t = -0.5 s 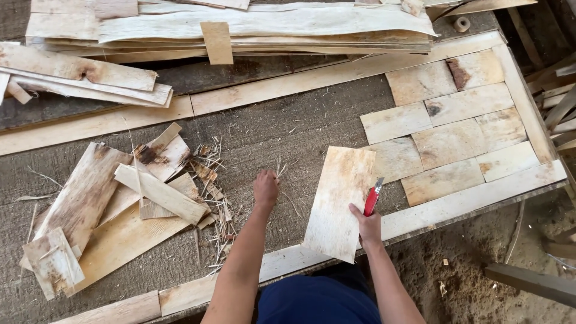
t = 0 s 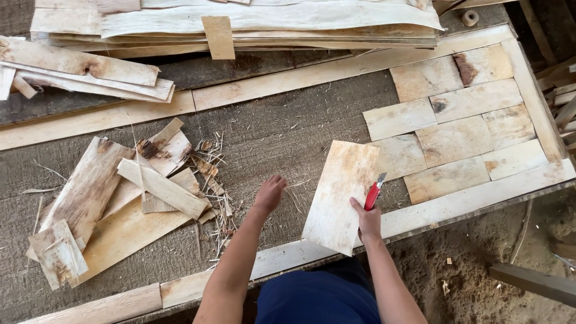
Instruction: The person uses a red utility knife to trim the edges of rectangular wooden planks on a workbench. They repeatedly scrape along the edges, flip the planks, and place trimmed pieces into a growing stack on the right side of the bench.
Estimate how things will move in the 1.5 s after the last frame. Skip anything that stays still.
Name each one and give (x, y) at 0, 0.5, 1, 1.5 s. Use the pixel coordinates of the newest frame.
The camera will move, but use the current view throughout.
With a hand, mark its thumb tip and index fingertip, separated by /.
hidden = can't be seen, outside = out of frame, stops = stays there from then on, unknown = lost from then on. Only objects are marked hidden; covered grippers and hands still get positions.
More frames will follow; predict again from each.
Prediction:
wide pale wooden plank: (341, 197) (340, 197) (344, 191) (296, 187)
red utility knife: (373, 194) (373, 196) (379, 193) (324, 178)
left hand: (285, 190)/(284, 188) (282, 193)/(281, 189) (281, 193)/(278, 190) (176, 199)/(174, 196)
right hand: (352, 205)/(358, 204) (351, 203)/(358, 202) (359, 200)/(364, 200) (311, 181)/(315, 188)

